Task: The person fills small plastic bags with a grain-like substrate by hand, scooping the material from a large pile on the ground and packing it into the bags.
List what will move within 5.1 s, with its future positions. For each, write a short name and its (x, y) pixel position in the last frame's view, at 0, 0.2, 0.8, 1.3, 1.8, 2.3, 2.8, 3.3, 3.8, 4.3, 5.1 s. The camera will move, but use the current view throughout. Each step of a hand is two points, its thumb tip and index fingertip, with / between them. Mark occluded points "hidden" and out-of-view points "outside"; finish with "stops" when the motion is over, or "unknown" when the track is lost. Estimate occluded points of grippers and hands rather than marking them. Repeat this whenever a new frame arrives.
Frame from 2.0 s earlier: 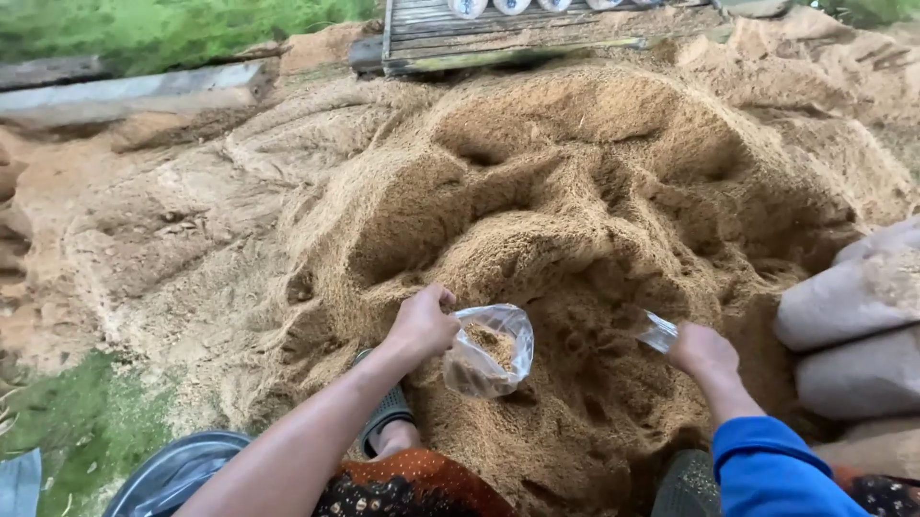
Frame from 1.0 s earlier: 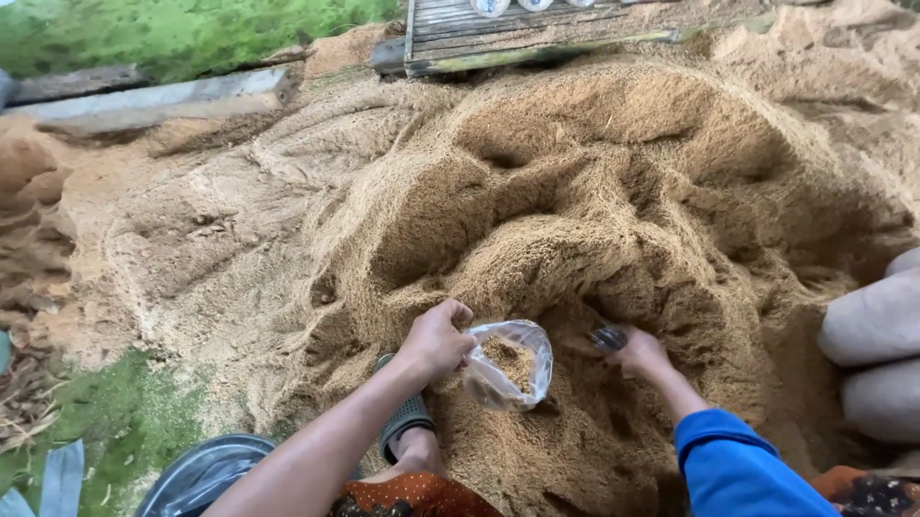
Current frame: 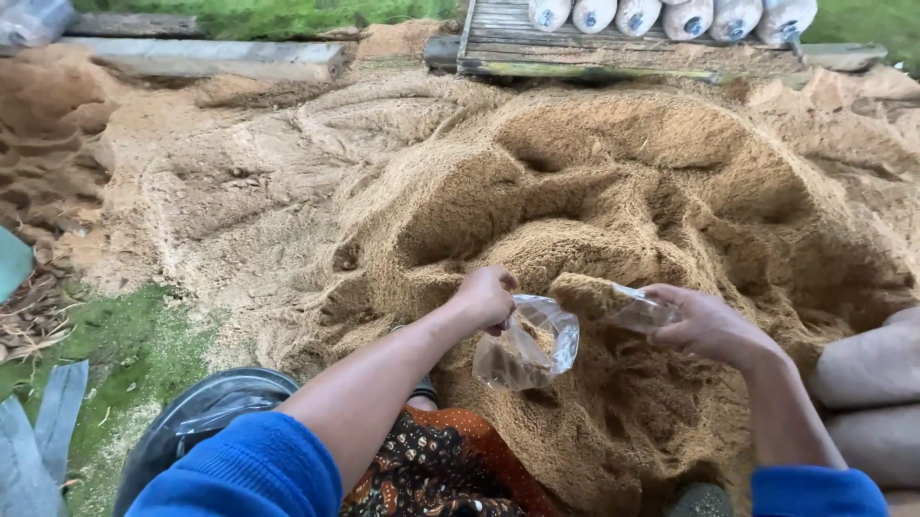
clear plastic bag of substrate: (528, 345) (528, 347) (522, 344) (525, 346) (524, 348) (525, 353) (530, 353) (510, 358) (513, 360) (521, 355) (531, 359)
clear plastic bottle scoop: (621, 306) (614, 303) (602, 297) (599, 303) (581, 306) (607, 286) (617, 304) (627, 319) stops
left hand: (506, 305)/(515, 293) (509, 311)/(526, 299) (503, 306)/(519, 298) (506, 307)/(517, 297) (503, 308)/(515, 303) (501, 325)/(513, 314) (516, 324)/(519, 330) (513, 332)/(516, 334) (511, 325)/(514, 326) (511, 322)/(515, 317) (522, 331)/(526, 325)
right hand: (657, 344)/(635, 304) (640, 340)/(632, 296) (637, 321)/(621, 279) (632, 321)/(617, 281) (630, 289)/(595, 280) (656, 287)/(624, 262) (583, 335)/(570, 323) (517, 359)/(511, 363) (534, 358)/(515, 340) (560, 340)/(544, 327) (602, 270)/(602, 244)

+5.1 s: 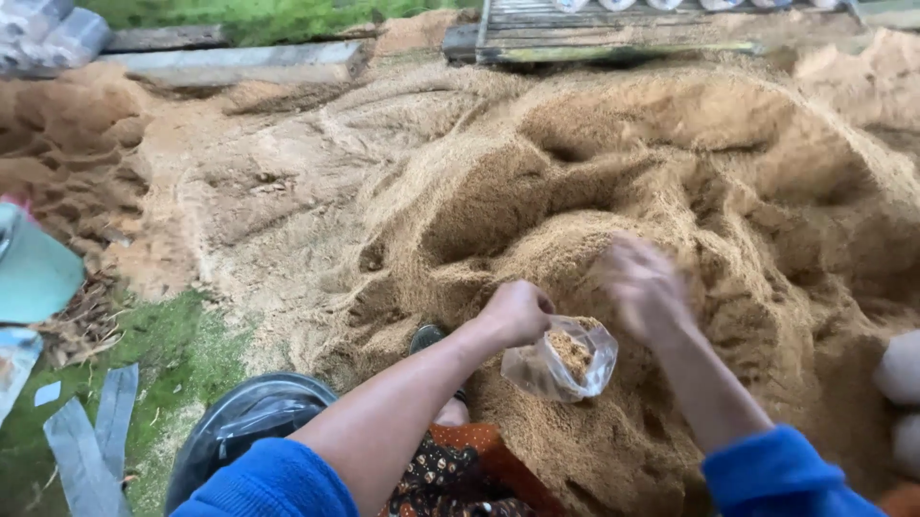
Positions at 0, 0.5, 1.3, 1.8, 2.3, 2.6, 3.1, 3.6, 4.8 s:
clear plastic bag of substrate: (561, 359) (562, 357) (562, 357) (563, 356) (563, 352) (559, 348) (559, 341) (558, 372) (581, 371)
left hand: (550, 330)/(554, 323) (539, 327)/(544, 327) (555, 321)/(561, 321) (553, 322)/(556, 320) (545, 335)/(547, 334) (530, 320)/(530, 324) (524, 335)/(517, 346) (551, 352)/(533, 354) (561, 348)/(546, 344)
right hand: (635, 264)/(634, 237) (664, 330)/(676, 308) (582, 324)/(581, 316) (624, 315)/(622, 309) (593, 319)/(592, 314) (588, 341)/(587, 339) (584, 321)/(582, 316) (568, 326)/(569, 317) (606, 352)/(601, 325)

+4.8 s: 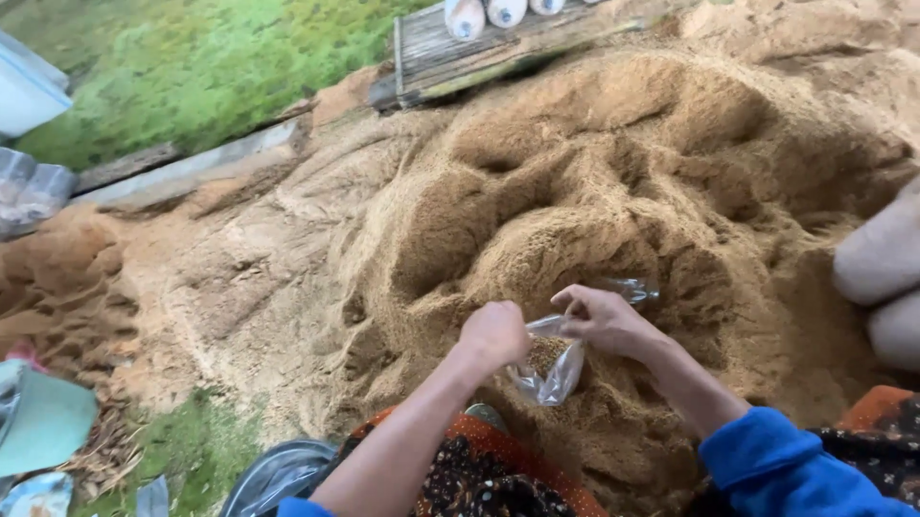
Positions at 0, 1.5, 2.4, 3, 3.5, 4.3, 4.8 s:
clear plastic bottle scoop: (630, 292) (653, 361) (612, 334) (652, 300) (594, 316) (673, 325) (683, 375)
left hand: (521, 347)/(510, 346) (509, 326)/(505, 331) (511, 329)/(509, 338) (531, 308)/(525, 312) (531, 302)/(525, 317) (510, 309)/(504, 309) (504, 317)/(497, 322)
right hand: (565, 338)/(554, 315) (667, 388)/(674, 371) (614, 364)/(626, 344) (671, 345)/(666, 300) (640, 328)/(623, 310) (720, 336)/(727, 326) (707, 383)/(711, 379)

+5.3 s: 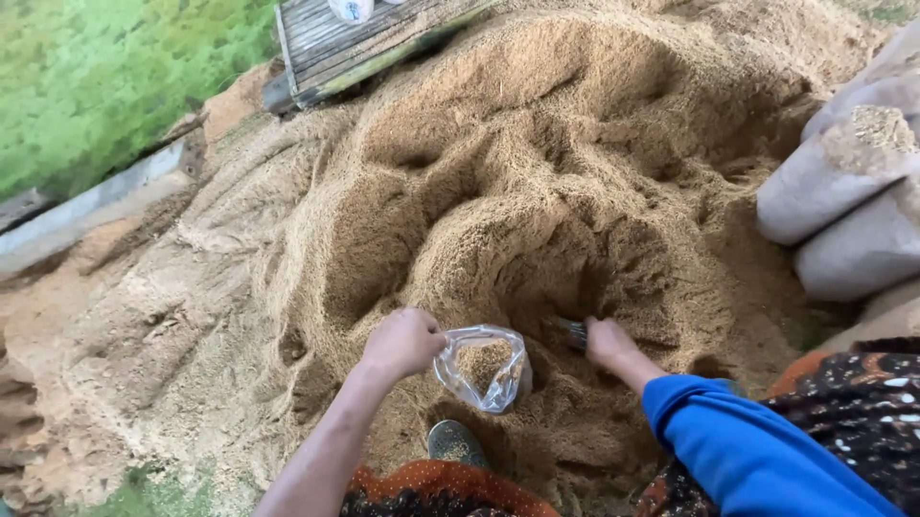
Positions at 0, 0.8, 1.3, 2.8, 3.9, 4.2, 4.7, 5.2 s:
clear plastic bottle scoop: (574, 333) (572, 284) (511, 326) (598, 351) (573, 315) (584, 289) (529, 341) (504, 364)
left hand: (443, 350)/(443, 358) (467, 327)/(462, 332) (462, 324)/(462, 327) (442, 356)/(440, 362) (452, 343)/(452, 348) (456, 332)/(454, 344) (450, 336)/(454, 346) (467, 316)/(465, 327)
right hand: (594, 343)/(592, 333) (612, 327)/(596, 290) (556, 310)/(534, 300) (619, 358)/(614, 344) (592, 346)/(587, 311) (612, 327)/(603, 287) (574, 353)/(566, 330) (516, 372)/(496, 339)

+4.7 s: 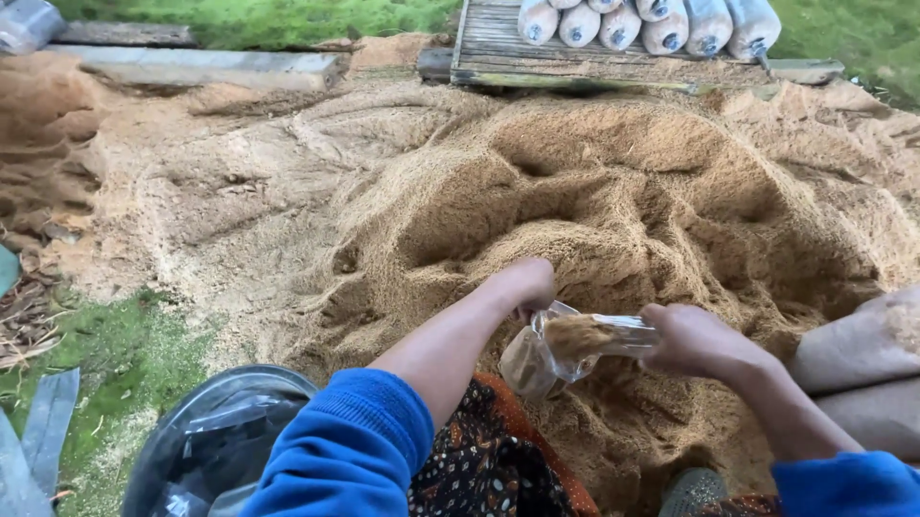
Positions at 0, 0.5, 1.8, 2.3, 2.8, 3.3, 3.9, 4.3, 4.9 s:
clear plastic bag of substrate: (546, 353) (550, 352) (534, 357) (535, 340) (551, 327) (523, 358) (525, 359) (529, 361) (541, 364)
clear plastic bottle scoop: (607, 336) (585, 340) (578, 337) (589, 332) (663, 303) (635, 423) (602, 425) (572, 387) (618, 356)
left hand: (540, 301)/(536, 312) (551, 298)/(541, 306) (501, 317)/(506, 314) (495, 317)/(499, 313) (491, 367)/(484, 364) (478, 324)/(477, 318) (480, 316)/(474, 330) (484, 327)/(487, 331) (524, 333)/(510, 331)
right hand: (646, 361)/(643, 342) (596, 350)/(585, 319) (586, 341)/(594, 336) (599, 341)/(612, 334) (692, 328)/(690, 310) (657, 440)/(668, 425) (602, 460)/(614, 452) (567, 415)/(580, 405) (619, 404)/(628, 372)

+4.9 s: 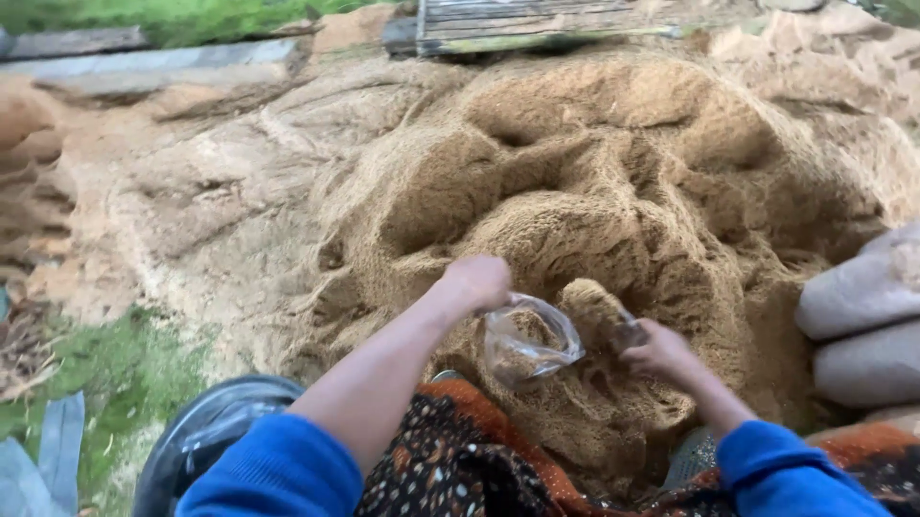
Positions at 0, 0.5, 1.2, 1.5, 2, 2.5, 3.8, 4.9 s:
clear plastic bottle scoop: (611, 322) (596, 319) (552, 317) (572, 313) (632, 364) (605, 348) (615, 307) (552, 327)
left hand: (509, 310)/(495, 310) (505, 298)/(497, 301) (502, 296)/(494, 303) (500, 294)/(497, 294) (486, 298)/(478, 296) (475, 305)/(467, 317) (504, 308)/(491, 304) (493, 298)/(493, 303)
right hand: (615, 369)/(623, 336) (639, 351)/(619, 325) (578, 312)/(560, 303) (605, 327)/(595, 298) (647, 393)/(658, 366) (614, 369)/(623, 352) (618, 347)/(625, 312) (579, 321)/(560, 297)

